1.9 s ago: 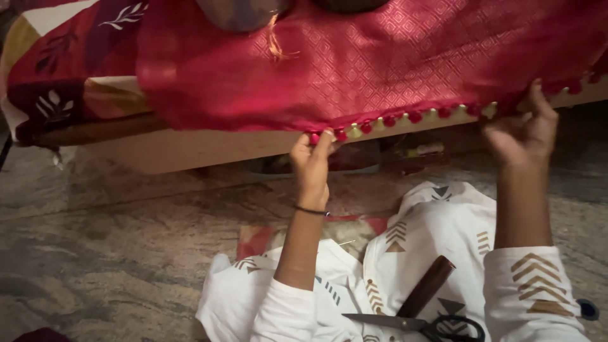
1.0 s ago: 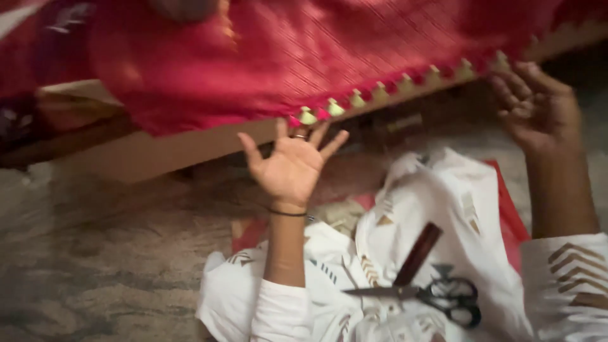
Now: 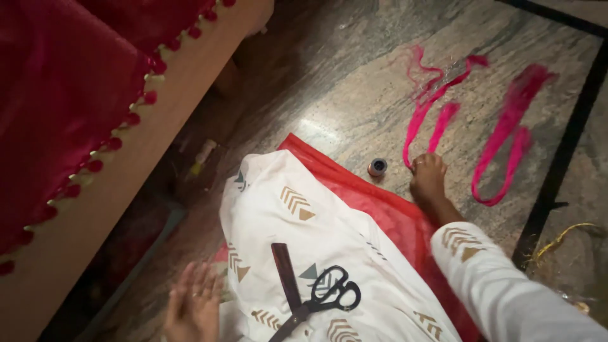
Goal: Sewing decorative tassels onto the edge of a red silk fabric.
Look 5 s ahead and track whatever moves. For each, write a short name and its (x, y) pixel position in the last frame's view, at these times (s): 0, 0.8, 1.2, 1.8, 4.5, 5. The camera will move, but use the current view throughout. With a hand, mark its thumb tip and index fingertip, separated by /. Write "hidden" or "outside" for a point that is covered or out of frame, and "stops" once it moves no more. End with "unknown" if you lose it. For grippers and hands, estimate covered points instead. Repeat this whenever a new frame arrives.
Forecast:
pink silk thread bundle: (426, 112) (410, 80) (428, 73) (266, 211) hidden hidden
left hand: (172, 288)/(192, 265) (395, 139)/(393, 133) (440, 134)/(438, 82) (192, 234)/(205, 238) unknown
right hand: (415, 166)/(415, 162) (447, 42)/(456, 38) (461, 39)/(473, 32) (372, 154)/(367, 151) outside outside

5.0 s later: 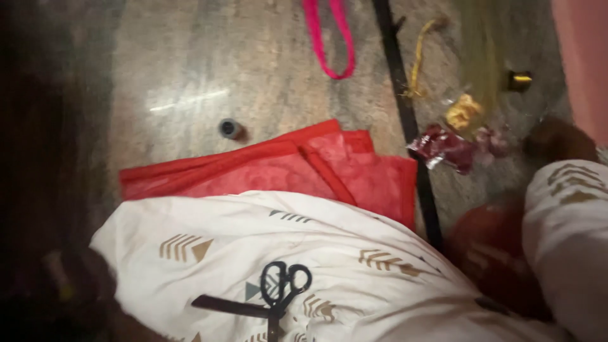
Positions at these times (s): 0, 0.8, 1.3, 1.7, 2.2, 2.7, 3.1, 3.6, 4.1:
right hand: (548, 149)/(540, 142) outside outside outside outside outside outside outside outside

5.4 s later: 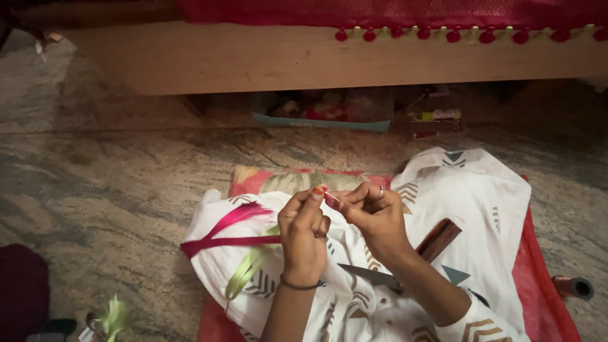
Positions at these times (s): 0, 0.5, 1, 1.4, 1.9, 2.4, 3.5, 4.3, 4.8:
pink silk thread bundle: (228, 235) (229, 242) (233, 239) (232, 241) (230, 243) (235, 238) (249, 230) (244, 230) (245, 225)
sewing needle: (333, 197) (342, 214) (350, 201) (349, 204) (350, 202) (353, 201) (354, 192) (348, 195) (343, 196)
left hand: (314, 193)/(321, 195) (329, 197)/(333, 201) (337, 190)/(344, 179) (352, 213)/(344, 193) (344, 194)/(349, 198) (351, 195)/(350, 192) (339, 194)/(332, 187) (332, 199)/(338, 198) (335, 194)/(340, 197)
right hand: (342, 203)/(347, 207) (343, 204)/(339, 192) (356, 187)/(350, 190) (354, 194)/(350, 197) (358, 199)/(349, 181) (359, 193)/(354, 195) (364, 201)/(359, 200) (355, 206)/(353, 200) (349, 205)/(350, 201)

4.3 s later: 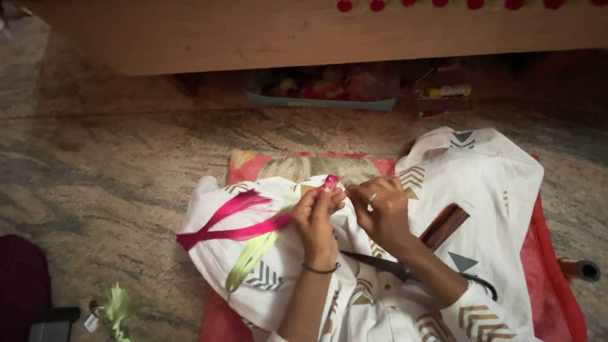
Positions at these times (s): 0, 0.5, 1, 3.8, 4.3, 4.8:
left hand: (325, 190)/(332, 189) (329, 185)/(334, 187) (312, 193)/(313, 189) (170, 260)/(171, 249) (171, 320)/(167, 319) (146, 304)/(145, 298)

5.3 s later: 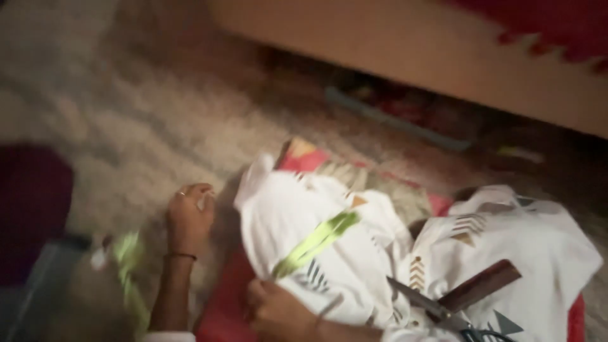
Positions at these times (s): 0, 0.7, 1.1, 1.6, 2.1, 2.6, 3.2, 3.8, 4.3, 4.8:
light green thread bundle on a needle: (316, 243) (508, 182) (521, 219) (497, 225) outside outside (539, 258) (537, 256) (532, 253) (523, 253)
brown comb: (478, 287) (478, 287) (458, 288) (488, 305) (421, 328) (477, 293) (554, 244) (525, 250) (568, 251) (564, 249)
left hand: (211, 194)/(208, 185) (470, 182)/(486, 179) (494, 166)/(502, 161) (496, 175)/(496, 172) outside outside (466, 258)/(470, 265) (464, 258)/(469, 265) (455, 254)/(460, 262) (446, 255)/(450, 262)
right hand: (262, 324)/(263, 316) (494, 165)/(496, 159) (473, 285)/(464, 279) (485, 320)/(476, 303) (423, 334)/(414, 321) (408, 316)/(395, 307) (532, 269)/(536, 266) (520, 265)/(519, 256) (545, 261)/(549, 258) (553, 269)/(556, 262)

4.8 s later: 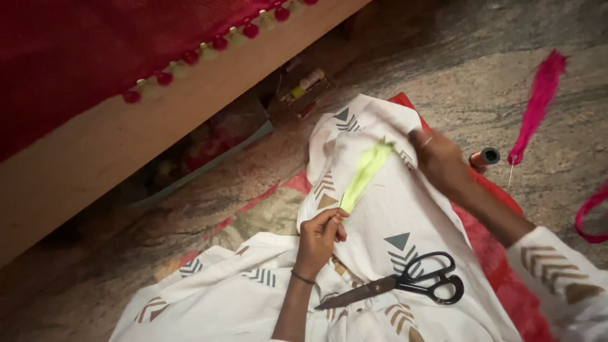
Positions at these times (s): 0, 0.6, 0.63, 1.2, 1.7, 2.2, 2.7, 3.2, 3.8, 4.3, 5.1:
light green thread bundle on a needle: (366, 175) (360, 173) (359, 174) (358, 176) (357, 176) (357, 178) (352, 179) (280, 211) (251, 211) (239, 181) (212, 179)
brown comb: (399, 130) (349, 167) (351, 163) (362, 152) (365, 186) (365, 179) (361, 277) stops
left hand: (339, 216)/(348, 216) (333, 219)/(341, 218) (333, 219)/(341, 219) (327, 221)/(335, 221) (326, 223)/(334, 222) (326, 224)/(333, 227) (308, 198)/(319, 194) (257, 186)/(267, 175) (235, 193)/(239, 188) (274, 210)/(270, 200) (150, 132)/(162, 139)
right hand: (410, 147)/(408, 140) (388, 158)/(385, 149) (386, 161)/(383, 153) (398, 158)/(395, 148) (392, 177)/(383, 169) (408, 166)/(399, 159) (381, 208)/(376, 199) (249, 162)/(244, 159) (214, 161)/(213, 160) (224, 72)/(212, 70) (193, 138)/(187, 132)

